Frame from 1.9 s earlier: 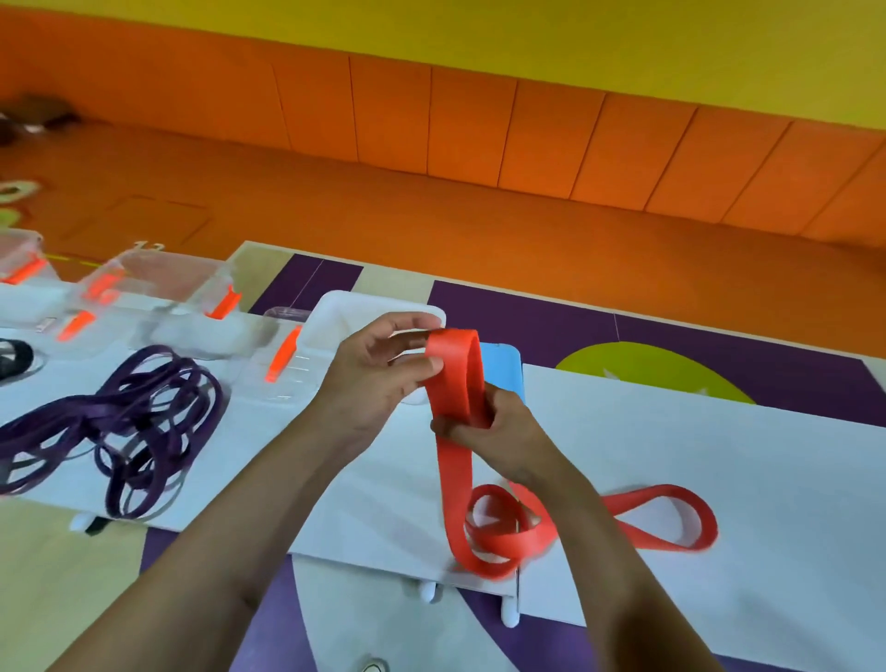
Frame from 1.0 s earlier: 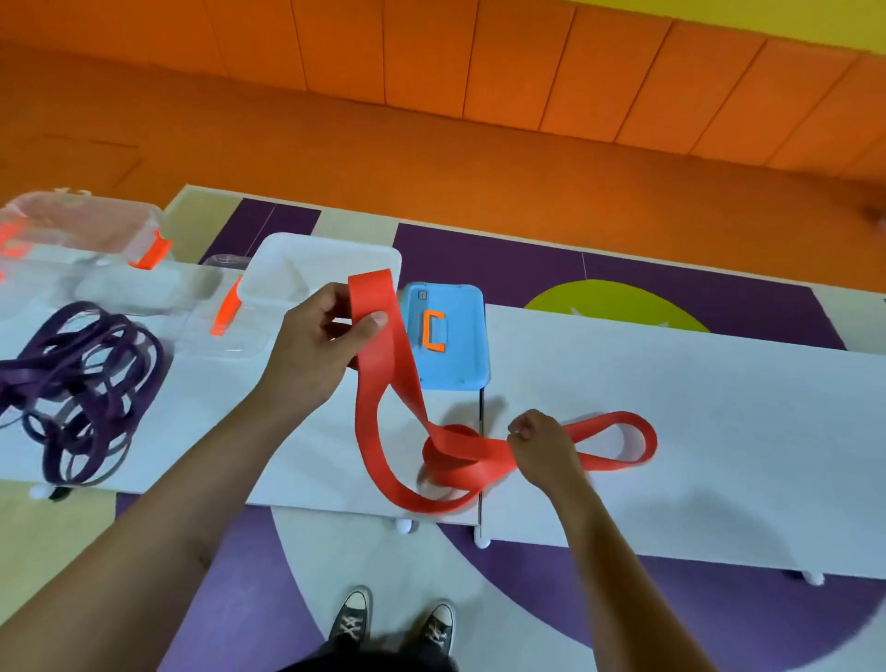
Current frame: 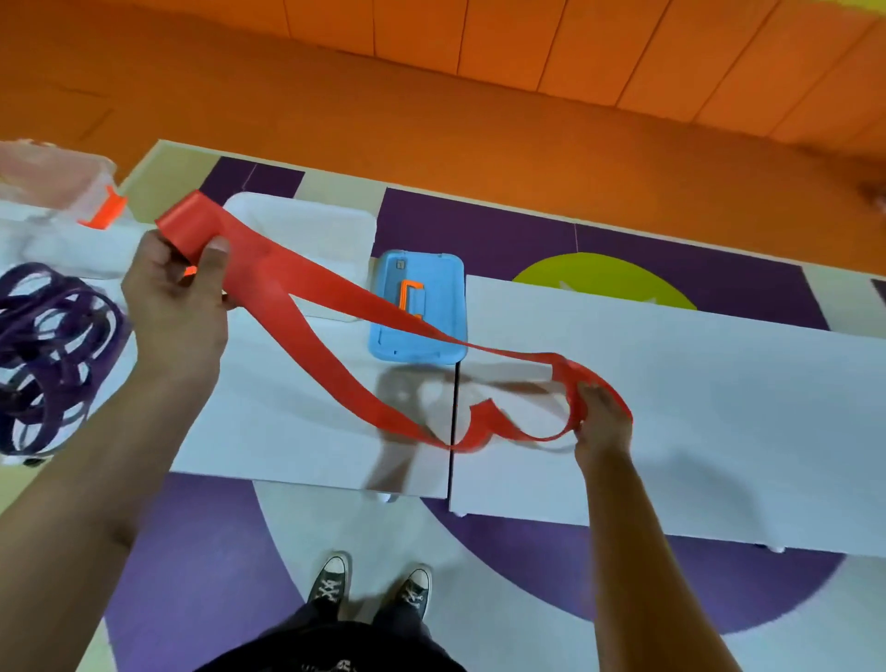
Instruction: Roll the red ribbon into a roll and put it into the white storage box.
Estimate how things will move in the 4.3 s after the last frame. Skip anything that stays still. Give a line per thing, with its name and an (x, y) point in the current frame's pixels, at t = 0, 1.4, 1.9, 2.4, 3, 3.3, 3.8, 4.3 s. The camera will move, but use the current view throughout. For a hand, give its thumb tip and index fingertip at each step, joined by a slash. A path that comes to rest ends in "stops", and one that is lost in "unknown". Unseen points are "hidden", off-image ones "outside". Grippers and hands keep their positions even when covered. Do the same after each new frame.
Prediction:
red ribbon: (381, 316) (393, 403) (364, 403) (350, 410) (327, 313) (332, 308) (332, 343) (337, 343)
left hand: (217, 239)/(210, 224) (319, 315)/(303, 275) (289, 294)/(307, 280) (308, 309)/(319, 269) (328, 310)/(333, 294) (330, 299)/(338, 294) (345, 363)/(353, 333) (353, 350)/(355, 333)
right hand: (576, 388)/(577, 384) (329, 336)/(316, 330) (318, 355)/(305, 379) (319, 295)/(316, 332) (337, 332)/(325, 259) (309, 328)/(332, 264) (338, 367)/(296, 288) (333, 363)/(328, 275)

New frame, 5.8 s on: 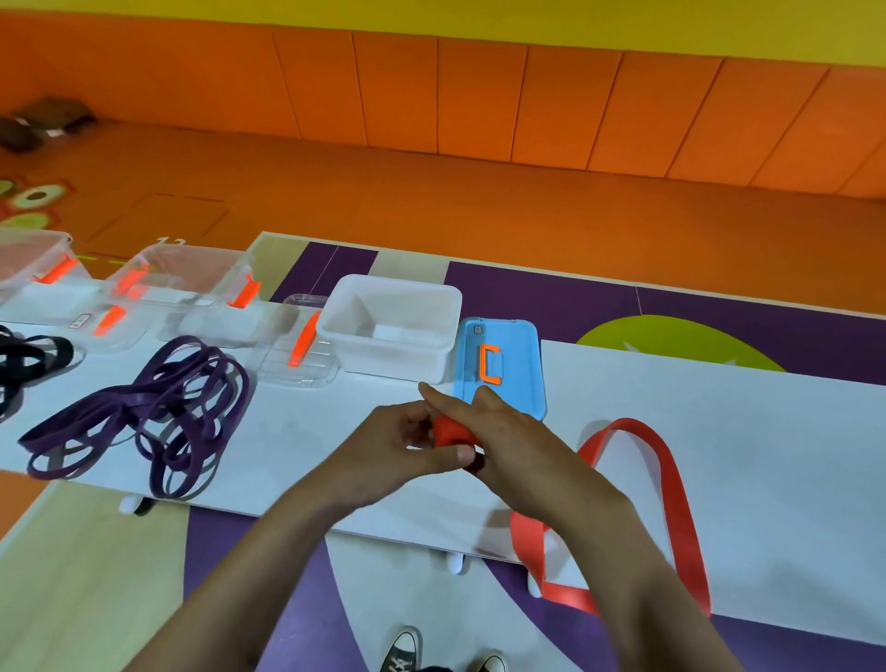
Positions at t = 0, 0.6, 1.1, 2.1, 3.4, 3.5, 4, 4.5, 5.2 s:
red ribbon: (451, 431) (457, 385) (461, 412) (464, 421) (462, 390) (460, 373) (467, 409) (463, 379) (469, 408)
left hand: (475, 446)/(469, 431) (468, 393)/(464, 374) (476, 419)/(468, 407) (469, 446)/(471, 410) (453, 414)/(447, 359) (461, 386)/(440, 339) (464, 438)/(452, 390) (459, 383)/(451, 353) (453, 402)/(455, 374)
right hand: (454, 445)/(425, 379) (417, 409)/(447, 353) (445, 439)/(436, 357) (450, 455)/(441, 364) (455, 440)/(456, 398) (463, 417)/(462, 381) (461, 438)/(454, 402) (458, 391)/(457, 363) (456, 424)/(456, 387)

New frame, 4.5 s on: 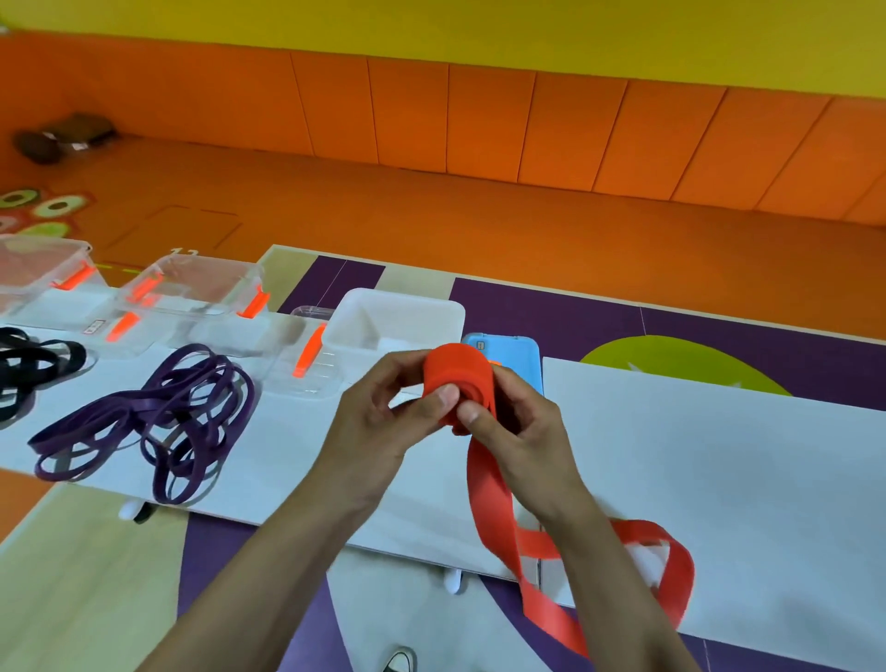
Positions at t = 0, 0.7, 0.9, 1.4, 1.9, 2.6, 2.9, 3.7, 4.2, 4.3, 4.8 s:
red ribbon: (461, 388) (466, 417) (460, 378) (460, 417) (455, 368) (421, 388) (432, 401) (449, 414) (443, 440) (445, 428) (455, 427)
left hand: (456, 392)/(450, 363) (450, 410)/(454, 384) (430, 370)/(436, 349) (444, 422)/(453, 380) (425, 374)/(430, 345) (409, 373)/(409, 349) (412, 408)/(411, 383) (430, 434)/(417, 393) (421, 429)/(422, 400) (417, 416)/(420, 394) (428, 420)/(422, 396)
right hand: (456, 400)/(455, 374) (453, 432)/(455, 396) (464, 392)/(463, 374) (445, 431)/(448, 393) (463, 384)/(459, 386) (425, 397)/(426, 377) (439, 398)/(433, 384) (452, 420)/(450, 402) (433, 440)/(444, 411) (444, 415)/(445, 393) (450, 420)/(461, 389)

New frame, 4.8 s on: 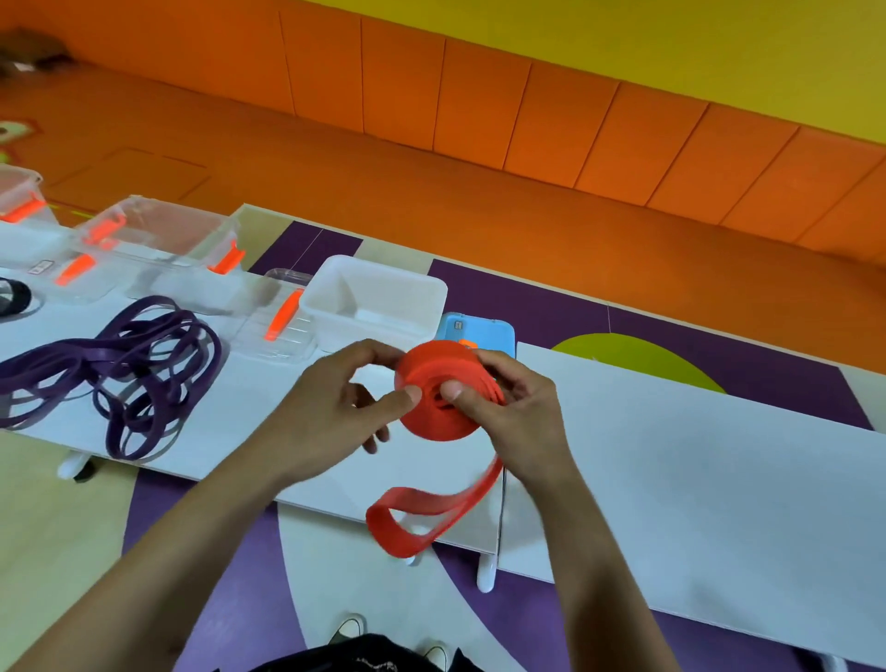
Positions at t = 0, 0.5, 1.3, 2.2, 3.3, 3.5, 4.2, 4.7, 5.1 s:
red ribbon: (444, 392) (443, 365) (430, 376) (451, 393) (388, 364) (365, 337) (390, 305) (388, 334) (386, 325)
left hand: (420, 384)/(413, 360) (413, 349)/(409, 331) (443, 368)/(433, 350) (466, 379)/(456, 368) (379, 330)/(373, 342) (340, 309)/(340, 319) (356, 276)/(357, 281) (365, 312)/(368, 319) (361, 297)/(369, 299)
right hand: (442, 384)/(452, 356) (462, 383)/(466, 386) (447, 379)/(449, 359) (492, 390)/(487, 388) (414, 333)/(415, 326) (380, 309)/(383, 311) (389, 281)/(408, 281) (386, 320)/(398, 319) (393, 303)/(402, 298)

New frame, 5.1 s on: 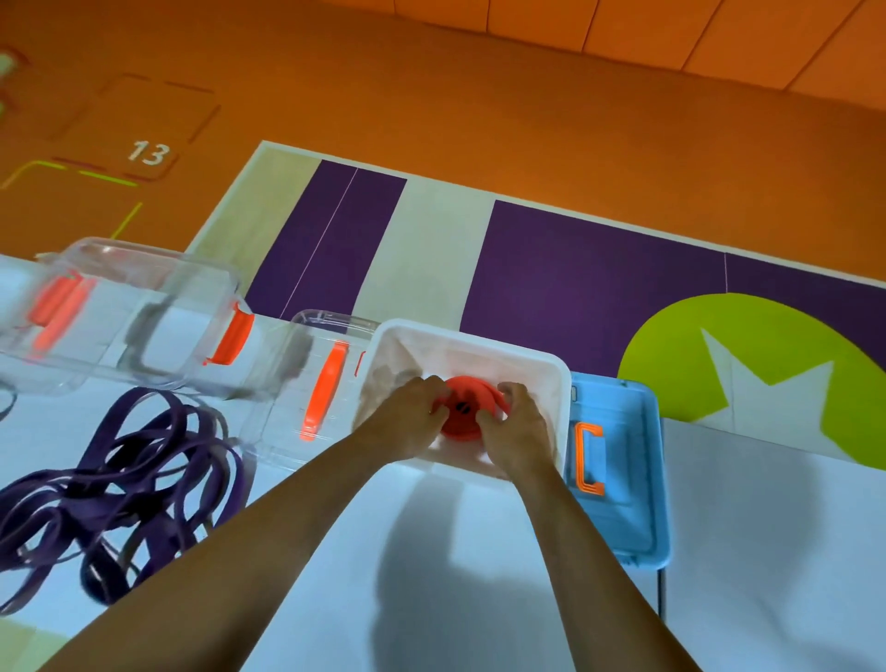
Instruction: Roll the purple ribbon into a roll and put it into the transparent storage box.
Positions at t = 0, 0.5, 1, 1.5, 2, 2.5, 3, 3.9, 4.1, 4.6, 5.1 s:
purple ribbon: (166, 506) (166, 506) (166, 506) (189, 527) (212, 517) (283, 546) (303, 648) (40, 620) (41, 572) (161, 446) (208, 543)
left hand: (435, 405)/(445, 395) (342, 523)/(351, 493) outside outside/(26, 661) (27, 577)/(49, 506) (15, 540)/(58, 490) (27, 551)/(59, 495) outside outside outside outside
right hand: (485, 408)/(497, 386) (390, 492)/(385, 460) (161, 623)/(165, 582) (107, 640)/(146, 583) (164, 595)/(186, 558) (267, 624)/(271, 590) (285, 668)/(298, 670) outside outside (325, 634)/(357, 633) (402, 671)/(437, 664)

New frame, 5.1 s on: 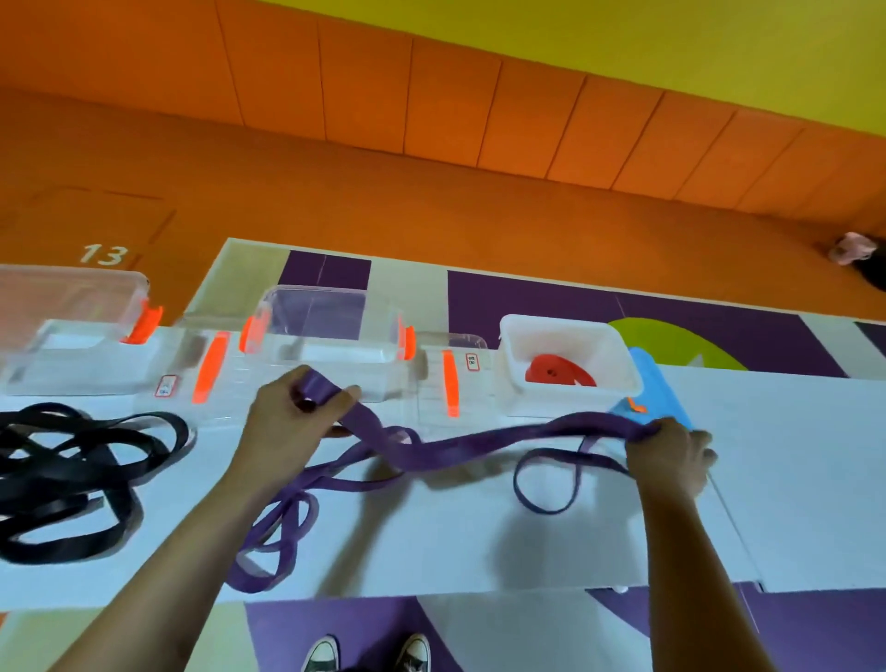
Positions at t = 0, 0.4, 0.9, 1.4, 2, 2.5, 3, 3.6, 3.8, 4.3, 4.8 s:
purple ribbon: (478, 443) (400, 501) (397, 473) (352, 406) (360, 461) (348, 426) (340, 406) (333, 423) (351, 406) (340, 410) (349, 387)
left hand: (351, 394)/(326, 408) (373, 406)/(346, 425) (348, 414)/(357, 398) (324, 390)/(338, 381) (331, 439)/(333, 441) (312, 402)/(344, 409) (337, 406)/(348, 400) (351, 431)/(346, 422) (353, 412)/(357, 404) (345, 399)/(353, 407) (345, 383)/(352, 375)
right hand: (642, 443)/(654, 439) (359, 457)/(348, 400) (351, 447)/(343, 453) (316, 395)/(326, 417) (328, 427)/(339, 469) (346, 431)/(331, 437) (349, 415)/(318, 359) (343, 434)/(297, 370) (352, 424)/(335, 338) (348, 423)/(309, 369) (327, 415)/(348, 352)

